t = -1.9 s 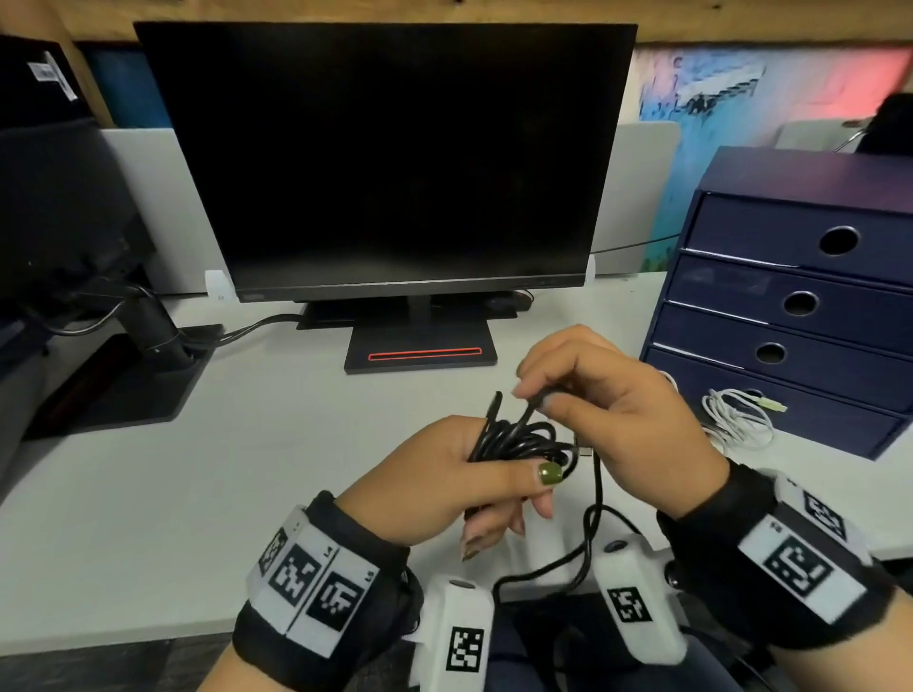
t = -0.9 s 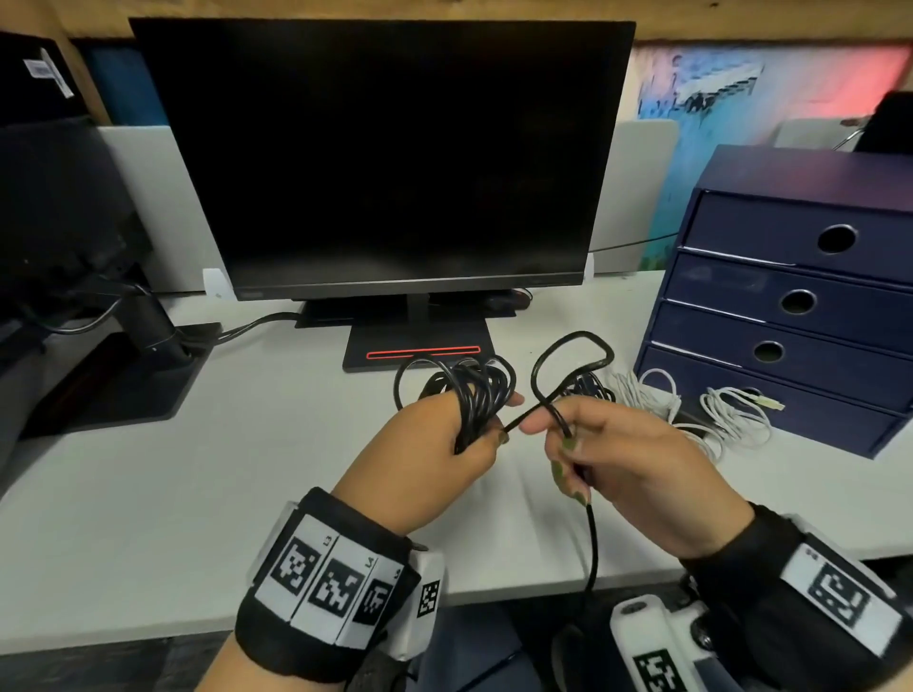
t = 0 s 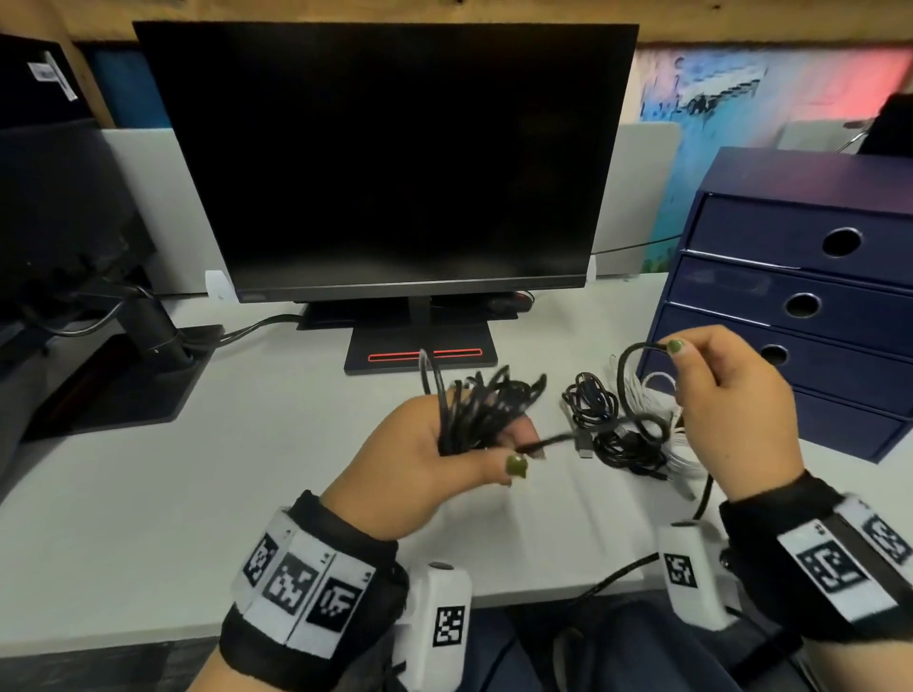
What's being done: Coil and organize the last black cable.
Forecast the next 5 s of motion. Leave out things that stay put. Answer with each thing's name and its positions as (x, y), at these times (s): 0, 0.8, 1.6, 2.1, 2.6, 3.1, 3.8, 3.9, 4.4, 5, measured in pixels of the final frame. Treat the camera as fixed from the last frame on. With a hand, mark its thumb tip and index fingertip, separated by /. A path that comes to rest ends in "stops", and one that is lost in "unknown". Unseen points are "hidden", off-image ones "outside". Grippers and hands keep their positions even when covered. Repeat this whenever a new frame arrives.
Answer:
long black cable: (482, 410) (482, 396) (446, 366) (506, 442) (459, 365) (459, 398) (405, 351) (407, 355) (516, 460) (507, 465)
left hand: (530, 467)/(543, 454) (528, 386)/(503, 451) (487, 363)/(537, 390) (538, 424)/(529, 486) (465, 341)/(509, 382) (509, 408)/(486, 458) (444, 330)/(478, 403) (457, 349)/(481, 399) (572, 532)/(518, 515) (530, 470)/(480, 520)
right hand: (679, 343)/(659, 350) (575, 360)/(551, 371) (458, 522)/(449, 490) (542, 407)/(520, 380) (493, 443)/(470, 451) (524, 470)/(501, 442) (478, 498)/(442, 489) (471, 530)/(442, 512) (562, 442)/(546, 414) (518, 490)/(486, 415)

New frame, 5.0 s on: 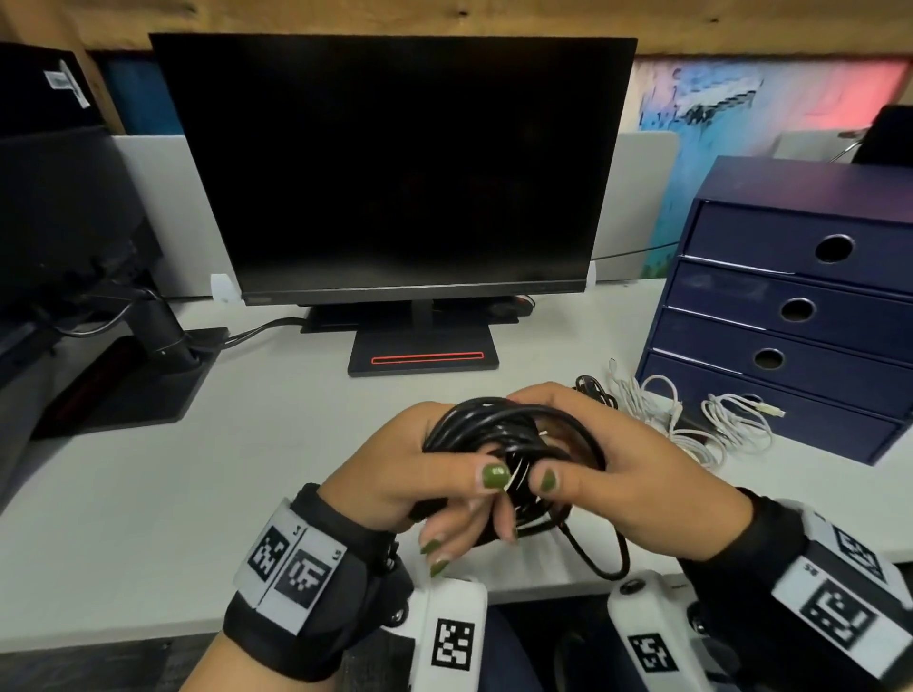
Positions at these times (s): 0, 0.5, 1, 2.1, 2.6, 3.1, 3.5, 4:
long black cable: (511, 459) (526, 436) (505, 416) (560, 437) (557, 433) (531, 409) (469, 384) (392, 356)
left hand: (533, 464)/(485, 512) (529, 397)/(513, 376) (477, 376)/(491, 377) (533, 390)/(557, 393) (528, 411)/(538, 376) (507, 391)/(509, 370) (434, 362)/(438, 350) (355, 329)/(362, 330)
right hand: (522, 481)/(490, 412) (546, 395)/(528, 416) (545, 427)/(522, 390) (590, 443)/(573, 420) (546, 392)/(516, 412) (523, 444)/(531, 409) (530, 474)/(500, 449) (596, 557)/(561, 560)

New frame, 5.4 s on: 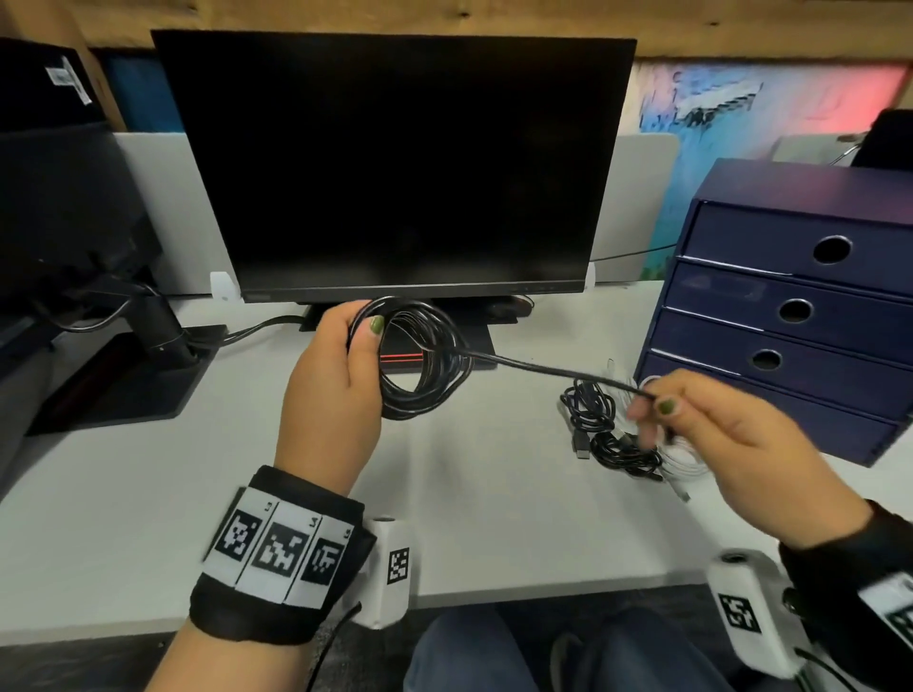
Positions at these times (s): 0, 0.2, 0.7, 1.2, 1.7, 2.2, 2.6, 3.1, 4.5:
long black cable: (411, 357) (435, 349) (453, 360) (489, 370) (517, 400) (530, 422) (542, 433) (539, 429) (448, 371)
left hand: (369, 319)/(386, 308) (390, 313)/(402, 293) (419, 329)/(415, 304) (451, 336)/(463, 307) (481, 357)/(507, 338) (496, 373)/(521, 356) (513, 388)/(536, 364) (509, 390)/(528, 367) (406, 350)/(409, 330)
right hand: (667, 396)/(627, 416) (600, 429)/(577, 433) (488, 504)/(492, 424) (571, 419)/(551, 381) (582, 431)/(535, 418) (572, 433)/(528, 413) (535, 424)/(509, 434) (538, 429)/(516, 420) (484, 484)/(466, 444)

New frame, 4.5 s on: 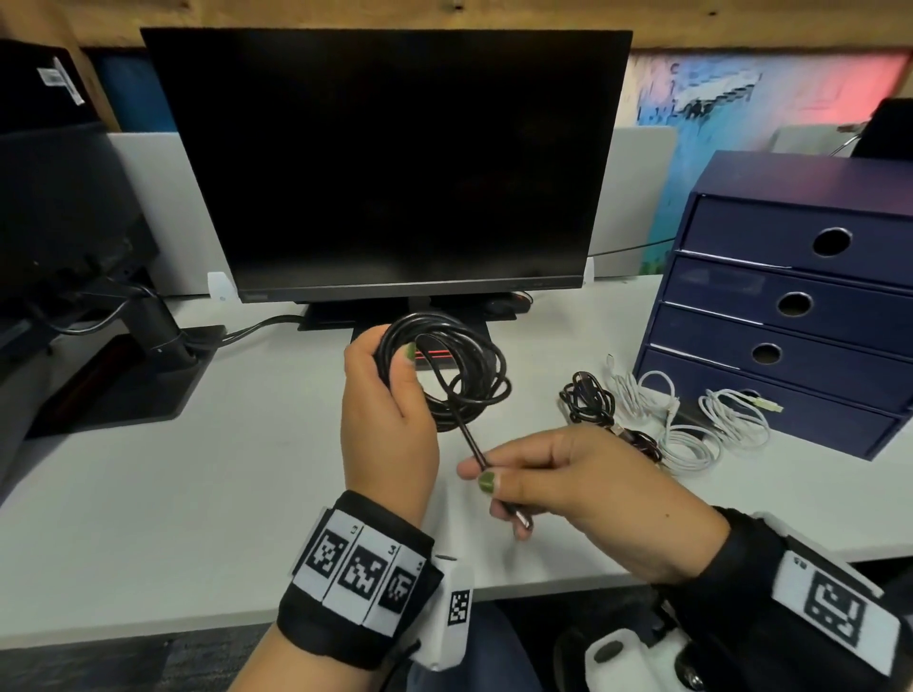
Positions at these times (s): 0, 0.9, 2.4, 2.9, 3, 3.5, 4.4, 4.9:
long black cable: (444, 371) (495, 363) (517, 380) (528, 373) (527, 372) (534, 386) (492, 363) (402, 344)
left hand: (401, 350)/(405, 329) (450, 353)/(470, 348) (494, 368)/(510, 372) (490, 371)/(515, 383) (487, 370)/(517, 377) (495, 373)/(521, 386) (466, 358)/(478, 365) (364, 317)/(380, 346)
right hand: (481, 484)/(463, 444) (501, 466)/(489, 457) (530, 421)/(520, 411) (545, 399)/(533, 337) (550, 397)/(528, 352) (548, 403)/(534, 368) (543, 409)/(538, 427) (506, 482)/(521, 521)

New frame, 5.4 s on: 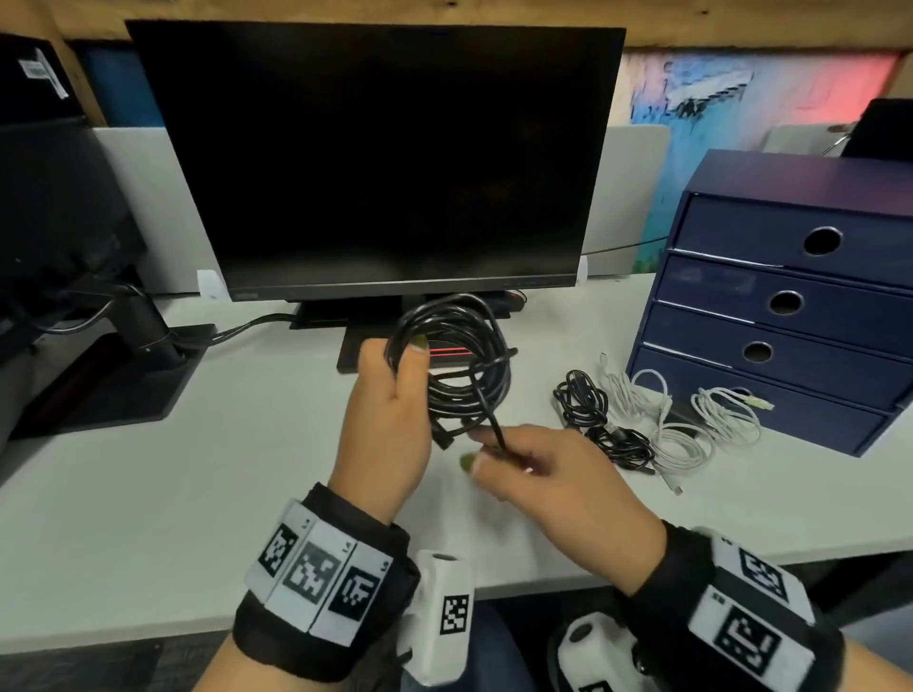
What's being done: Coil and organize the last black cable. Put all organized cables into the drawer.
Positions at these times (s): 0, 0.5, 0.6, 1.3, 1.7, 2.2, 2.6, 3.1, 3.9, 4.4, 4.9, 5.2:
long black cable: (451, 362) (505, 390) (507, 391) (514, 394) (527, 413) (517, 416) (538, 414) (562, 401) (594, 304) (648, 262) (655, 219) (687, 154)
navy blue drawer: (809, 240) (809, 240) (809, 240) (809, 240) (809, 240) (809, 240) (809, 240) (809, 240) (809, 240) (846, 242) (858, 252) (879, 272)
left hand: (415, 332)/(425, 346) (489, 378)/(493, 358) (495, 384)/(495, 355) (492, 385)/(502, 365) (525, 416)/(521, 401) (513, 400)/(457, 345) (530, 423)/(523, 426) (542, 410)/(539, 403) (577, 302)/(570, 311) (638, 258)/(629, 264) (644, 216)/(635, 220) (666, 147)/(655, 155)
right hand: (465, 459)/(464, 459) (499, 421)/(483, 413) (506, 421)/(489, 414) (523, 425)/(512, 421) (528, 428)/(515, 431) (533, 399)/(520, 393) (545, 396)/(543, 386) (571, 389)/(571, 389) (784, 261)/(789, 233) (785, 275)/(837, 201) (771, 281)/(829, 197) (777, 304)/(845, 207)

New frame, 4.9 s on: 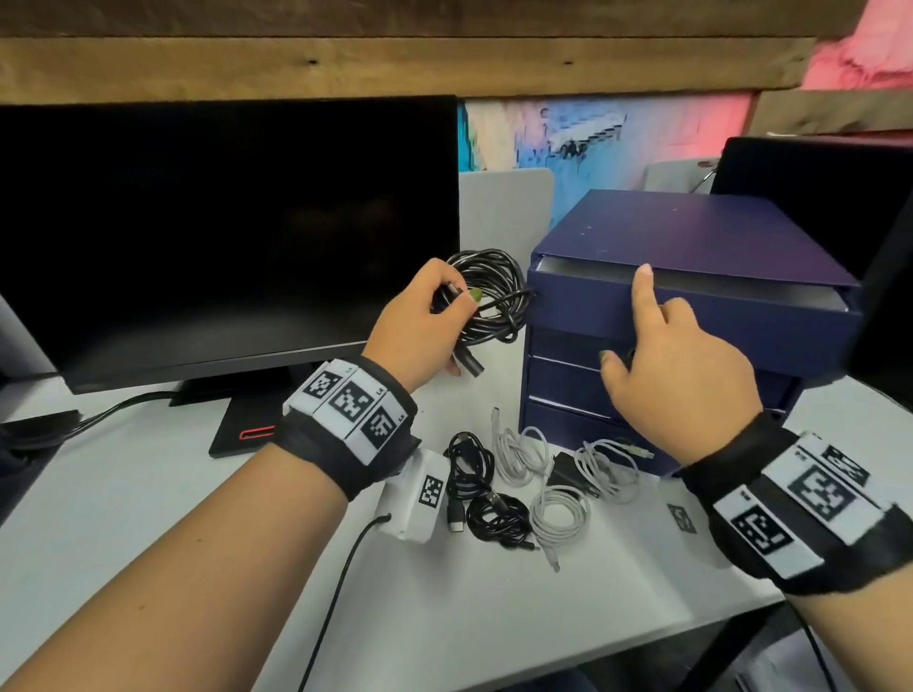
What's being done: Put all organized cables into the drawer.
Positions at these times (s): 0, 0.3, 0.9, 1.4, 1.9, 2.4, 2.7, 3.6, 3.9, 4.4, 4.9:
long black cable: (485, 295) (492, 238) (579, 296) (582, 309) (574, 310) stops
navy blue drawer: (682, 317) (687, 348) (689, 378) (694, 381) (672, 381) stops
small coiled black cable: (499, 519) (499, 519) (499, 519) (499, 519) (499, 519) (509, 522) (518, 536) (557, 224) (678, 303) (684, 346) (694, 351)
coiled white cable: (559, 515) (559, 515) (559, 515) (559, 515) (559, 515) (550, 519) (563, 533) (784, 328) (794, 282) hidden hidden
left hand: (476, 292)/(468, 296) (471, 231)/(465, 237) (570, 255)/(557, 272) (551, 309)/(538, 290) (460, 264)/(468, 267) (483, 519)/(493, 513) (501, 543)/(493, 516) (540, 244)/(540, 203) (644, 299)/(659, 274) (652, 327)/(676, 319) (552, 245)/(603, 262)
right hand: (609, 349)/(650, 264) (598, 385)/(647, 284) (615, 423)/(615, 350) (614, 423)/(610, 346) (558, 491)/(530, 473) (544, 553)/(563, 539) (559, 565)/(571, 544) (829, 463)/(760, 372) (808, 342)/(804, 314) (759, 339)/(804, 386) (741, 315)/(731, 352)

